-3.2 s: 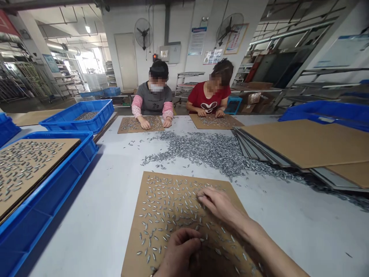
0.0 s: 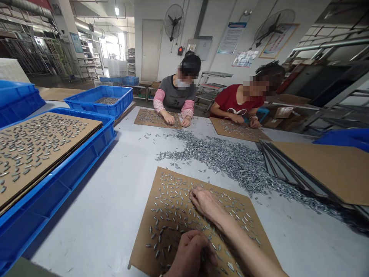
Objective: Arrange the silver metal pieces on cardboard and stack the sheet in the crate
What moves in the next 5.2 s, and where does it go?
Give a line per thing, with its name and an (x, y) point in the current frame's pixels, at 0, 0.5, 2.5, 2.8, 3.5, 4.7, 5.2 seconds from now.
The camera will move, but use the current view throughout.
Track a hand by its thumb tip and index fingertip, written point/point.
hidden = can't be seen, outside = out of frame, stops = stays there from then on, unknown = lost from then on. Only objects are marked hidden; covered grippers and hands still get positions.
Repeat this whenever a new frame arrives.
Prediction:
left hand: (206, 239)/(209, 251) (206, 231)/(205, 247) (203, 230)/(201, 241) (206, 231)/(204, 238) (203, 225)/(199, 236) (207, 253)/(201, 236) (205, 239)/(206, 238)
right hand: (193, 194)/(193, 201) (205, 229)/(206, 240) (207, 234)/(207, 243) (206, 224)/(210, 238) (204, 186)/(205, 192) unknown

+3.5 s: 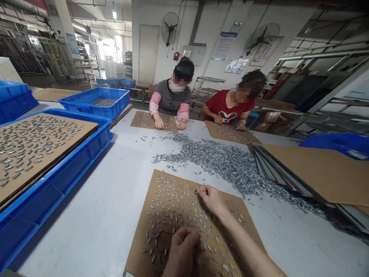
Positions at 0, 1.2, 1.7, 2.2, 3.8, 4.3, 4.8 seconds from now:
left hand: (199, 228)/(195, 239) (203, 257)/(197, 239) (202, 242)/(202, 241) (200, 235)/(199, 248) (193, 229)/(199, 243) (217, 272)/outside outside

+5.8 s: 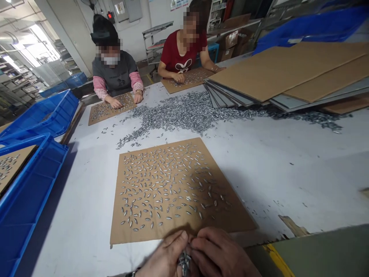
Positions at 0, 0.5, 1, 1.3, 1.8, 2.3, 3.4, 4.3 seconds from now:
handful of silver metal pieces: (184, 262) (185, 258) (182, 254) (189, 264) (183, 257) (181, 259) (171, 259) (189, 271)
left hand: (185, 229)/(198, 251) (186, 226)/(197, 246) (182, 221)/(193, 240) (187, 225)/(199, 232) (187, 228)/(193, 243) (185, 231)/(191, 246) (175, 230)/(182, 248) (187, 232)/(197, 242)
right hand: (201, 240)/(194, 242) (198, 209)/(193, 210) (200, 216)/(196, 214) (192, 251)/(187, 252) (204, 220)/(199, 222) (200, 216)/(198, 219) (190, 216)/(192, 227) (193, 258)/(187, 263)

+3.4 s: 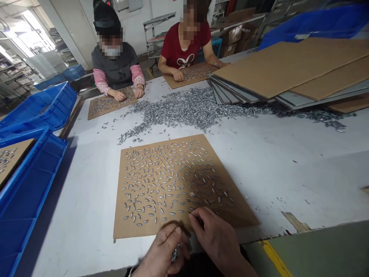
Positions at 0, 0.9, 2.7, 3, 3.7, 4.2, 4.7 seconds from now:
handful of silver metal pieces: (175, 253) (194, 265) (198, 254) (192, 249) (180, 240) (176, 249) (172, 228)
left hand: (179, 225)/(185, 242) (192, 227)/(201, 237) (196, 224)/(203, 227) (194, 231)/(192, 245) (183, 229)/(183, 228) (180, 228)/(187, 234) (179, 227)/(181, 228)
right hand: (193, 211)/(195, 222) (197, 252)/(191, 257) (203, 238)/(193, 236) (203, 238)/(192, 235) (211, 190)/(208, 195) (194, 187)/(194, 193) (194, 185)/(194, 190)

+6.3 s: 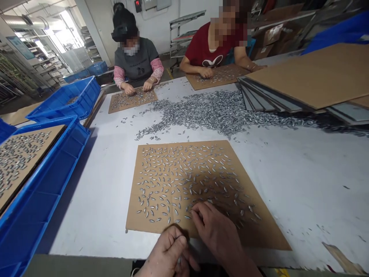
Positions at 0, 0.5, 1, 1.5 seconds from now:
handful of silver metal pieces: (184, 246) (183, 249) (180, 251) (172, 249)
left hand: (184, 235)/(182, 246) (200, 247)/(195, 242) (199, 254)/(191, 251) (187, 250)/(180, 252)
right hand: (196, 207)/(195, 215) (206, 253)/(200, 248) (198, 250)/(197, 255) (199, 224)/(201, 230)

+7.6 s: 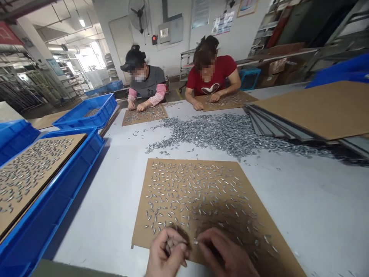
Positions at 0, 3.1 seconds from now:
left hand: (178, 238)/(176, 242) (152, 187)/(151, 191)
right hand: (206, 237)/(203, 239) (204, 135)/(206, 139)

